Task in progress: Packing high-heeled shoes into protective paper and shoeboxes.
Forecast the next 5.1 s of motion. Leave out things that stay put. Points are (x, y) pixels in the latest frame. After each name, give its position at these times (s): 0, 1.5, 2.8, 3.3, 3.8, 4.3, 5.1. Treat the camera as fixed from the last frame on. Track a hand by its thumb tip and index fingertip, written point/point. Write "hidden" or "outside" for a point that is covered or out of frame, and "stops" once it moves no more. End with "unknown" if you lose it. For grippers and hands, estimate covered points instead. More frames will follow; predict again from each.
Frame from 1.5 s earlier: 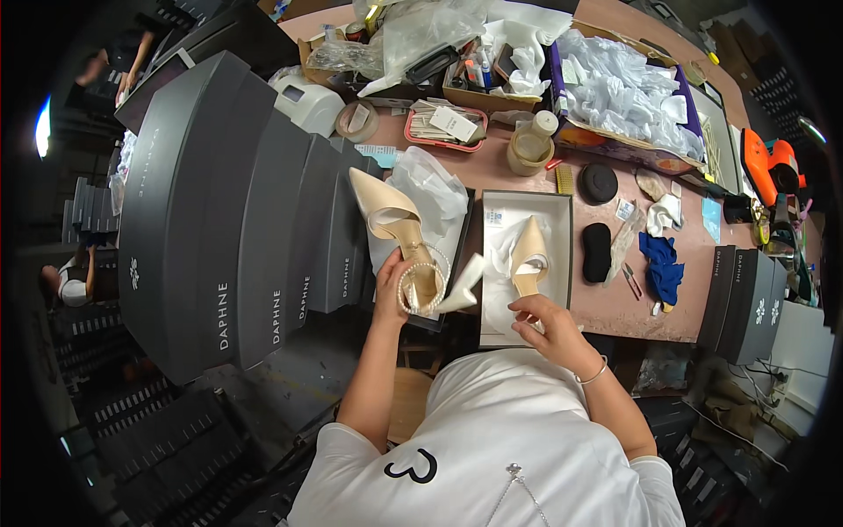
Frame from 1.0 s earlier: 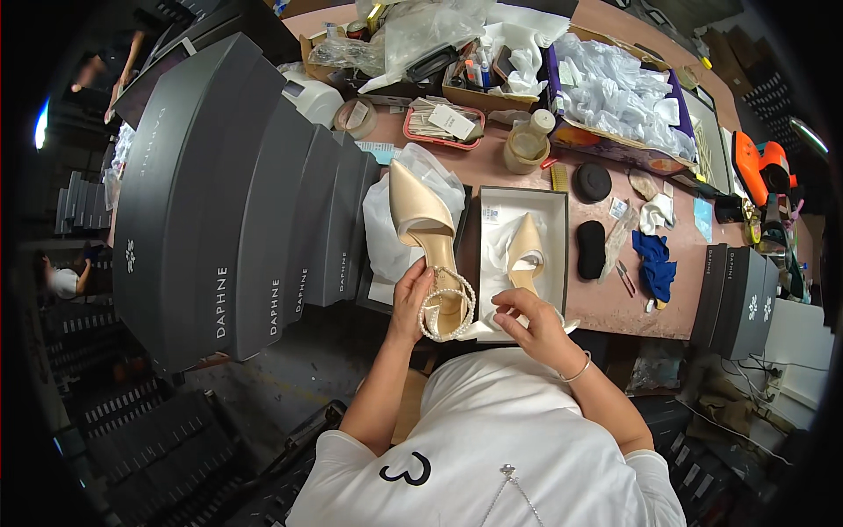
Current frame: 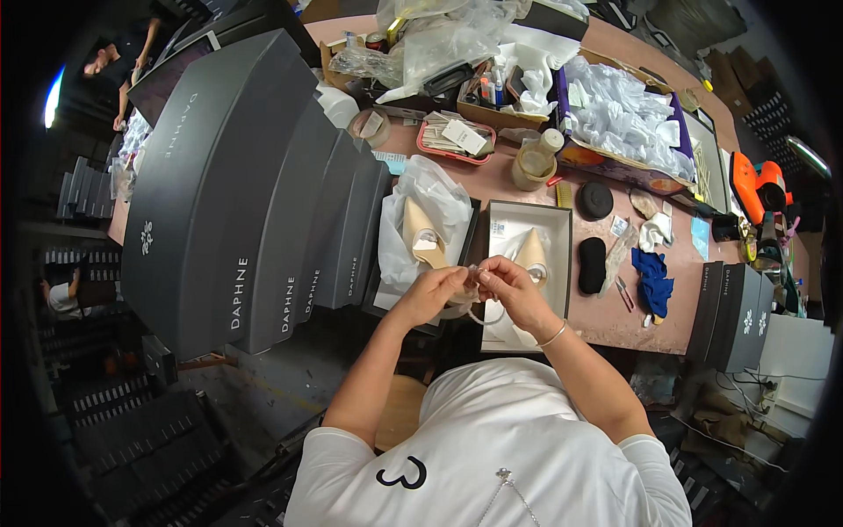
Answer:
left hand: (457, 271)/(465, 272) (459, 295)/(460, 292) (456, 286)/(460, 287) (430, 263)/(437, 261) (428, 262)/(438, 257) (435, 265)/(444, 259) (378, 247)/(366, 230)
right hand: (483, 272)/(480, 275) (470, 304)/(470, 299) (473, 304)/(468, 295) (466, 316)/(458, 308) (460, 309)/(450, 301) (462, 309)/(451, 302) (539, 296)/(538, 274)

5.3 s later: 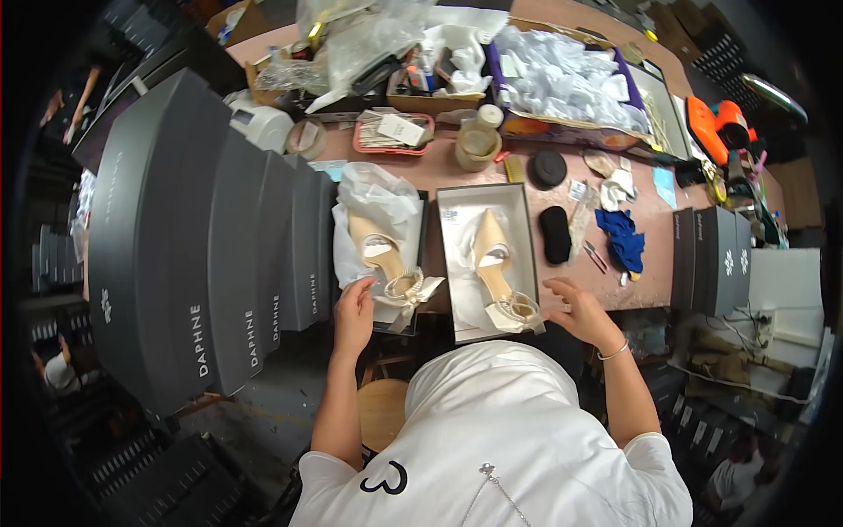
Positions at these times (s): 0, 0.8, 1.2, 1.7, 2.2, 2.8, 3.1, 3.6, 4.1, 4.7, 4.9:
beige high-heeled shoe with pearl strap: (383, 258) (355, 212) (432, 289) (459, 263) (452, 325) (454, 297) (521, 316) (480, 311) (463, 318) (493, 285) (481, 291)
beige high-heeled shoe with pearl strap: (495, 266) (532, 233) (505, 255) (472, 238) stops
blue cloth: (620, 241) (620, 241) (620, 241) (620, 241) (620, 241) (620, 241) (620, 241) (620, 232) (617, 191) stops
stained white and yellow wiping rag: hidden hidden hidden hidden hidden hidden (645, 268) (632, 256) (620, 245) (590, 249) (545, 274)
left hand: (369, 296)/(366, 277) (366, 200)/(385, 205) (419, 226)/(438, 250) (473, 298)/(488, 279) (386, 308)/(355, 272) (451, 256)/(470, 263) (513, 277)/(533, 289) (479, 270)/(503, 279) (462, 277)/(490, 283) (489, 242)/(522, 252) (474, 245)/(514, 253)
right hand: (546, 316)/(547, 287) (573, 195)/(543, 192) (543, 189)/(523, 195) (505, 296)/(485, 261) (467, 364)/(453, 314) (565, 297)/(554, 288) (578, 253)/(577, 240) (622, 254)/(631, 242) (615, 227)/(622, 228) (589, 254)/(577, 243) (542, 274)/(531, 266)

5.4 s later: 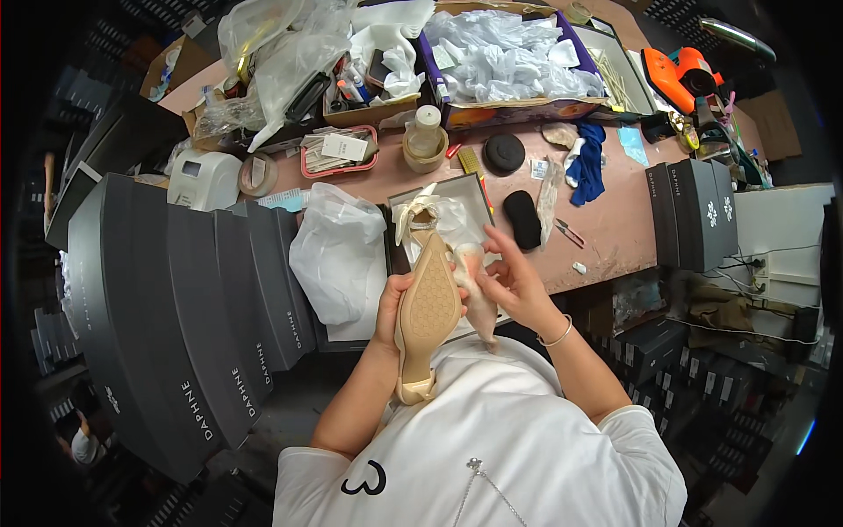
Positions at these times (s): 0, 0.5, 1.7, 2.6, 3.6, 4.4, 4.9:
beige high-heeled shoe with pearl strap: (427, 314) (425, 315) (398, 335) (394, 333) (408, 337) (406, 334) (399, 326)
stained white and yellow wiping rag: (477, 290) (470, 291) (430, 120) (435, 132) hidden hidden hidden
left hand: (409, 275)/(452, 264) (403, 276)/(447, 263) (382, 295)/(414, 288) (376, 294)/(411, 279) (388, 288)/(422, 279) (384, 292)/(424, 288) (371, 288)/(409, 279)
right hand: (479, 281)/(478, 239) (463, 287)/(458, 287) (437, 139)/(423, 110) (440, 143)/(440, 118) (408, 320)/(404, 309) (420, 354)/(422, 347) (393, 316)/(388, 306)

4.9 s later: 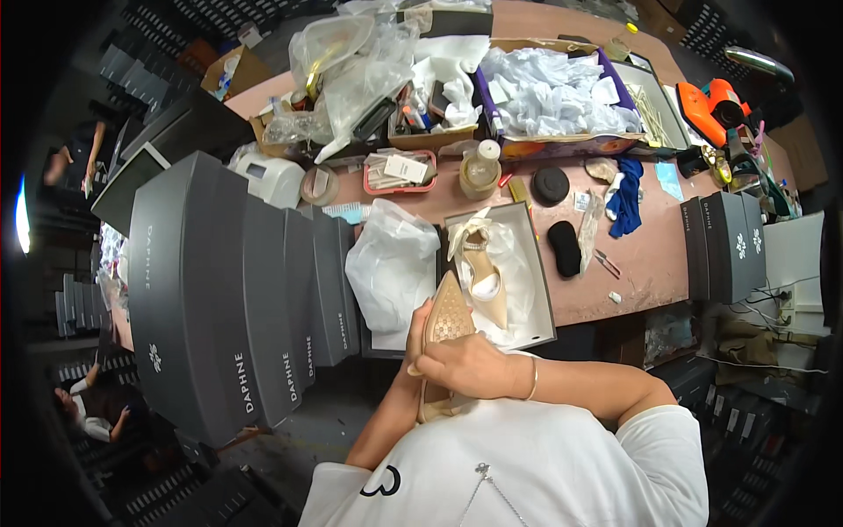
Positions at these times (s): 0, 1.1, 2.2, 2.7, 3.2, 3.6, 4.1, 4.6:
beige high-heeled shoe with pearl strap: (445, 332) (441, 334) (416, 267) stops
beige high-heeled shoe with pearl strap: (483, 279) (483, 279) (486, 276) (497, 264) (486, 310) (489, 329) (486, 323) (481, 317)
stained white and yellow wiping rag: hidden hidden (545, 315) (569, 317) (511, 313) hidden hidden hidden
left hand: (422, 297)/(458, 291) (424, 296)/(460, 294) (477, 282)/(490, 268) (485, 278)/(494, 262) (507, 348)/(508, 340) (502, 375)/(504, 365) (500, 374)/(502, 366) (492, 369)/(492, 360)
right hand: (441, 323)/(438, 313) (441, 323)/(439, 316) (546, 269)/(537, 278) (582, 274)/(570, 282) (517, 319)/(527, 310) (491, 324)/(503, 319) (481, 355)/(495, 345) (485, 357)/(494, 348)

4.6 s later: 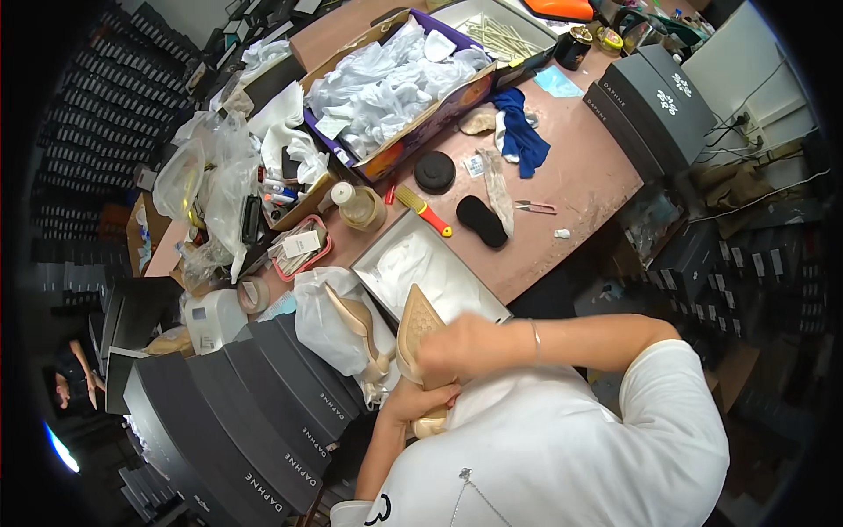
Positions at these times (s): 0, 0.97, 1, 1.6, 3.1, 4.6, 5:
beige high-heeled shoe with pearl strap: (420, 349) (336, 332) (331, 334) (381, 337) (465, 331) (366, 271) (541, 279)
white protective paper bag: (428, 274) (428, 274) (428, 274) (428, 274) (411, 325) (348, 283) (527, 274)
left hand: (456, 388)/(454, 379) (304, 331)/(340, 302) (302, 340)/(339, 306) (405, 362)/(383, 332) (400, 312)/(398, 302) (431, 309)/(417, 291) (466, 317)/(457, 295)
right hand: (433, 389)/(439, 376) (423, 337)/(409, 339) (420, 343)/(408, 339) (448, 408)/(414, 335) (521, 309)/(476, 334) (510, 286)/(464, 301) (561, 253)/(539, 239)

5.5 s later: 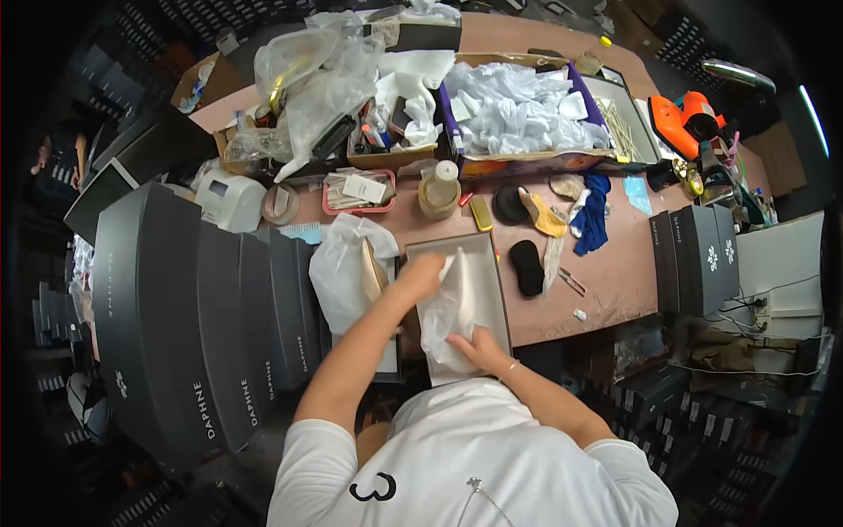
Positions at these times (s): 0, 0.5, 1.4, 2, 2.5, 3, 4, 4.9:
beige high-heeled shoe with pearl strap: (373, 277) (373, 277) (387, 285) (465, 317) (437, 322) (469, 355) (464, 317) (562, 340)
white protective paper bag: (348, 270) (348, 270) (348, 270) (361, 291) (384, 282) (418, 301) (463, 302) (556, 334)
white protective paper bag: (449, 314) (441, 316) (429, 335) stops
left hand: (434, 271)/(439, 267) (455, 260)/(450, 254) (362, 299)/(386, 290) (344, 244)/(339, 241) (356, 312)/(360, 301) (426, 351)/(442, 329) (436, 400)/(442, 353) (504, 305)/(503, 285)
right hand: (452, 337)/(455, 328) (451, 339)/(460, 313) (451, 333)/(418, 336) (484, 392)/(463, 348) (452, 323)/(429, 296) (490, 354)/(456, 336) (425, 345)/(414, 320) (576, 329)/(562, 315)

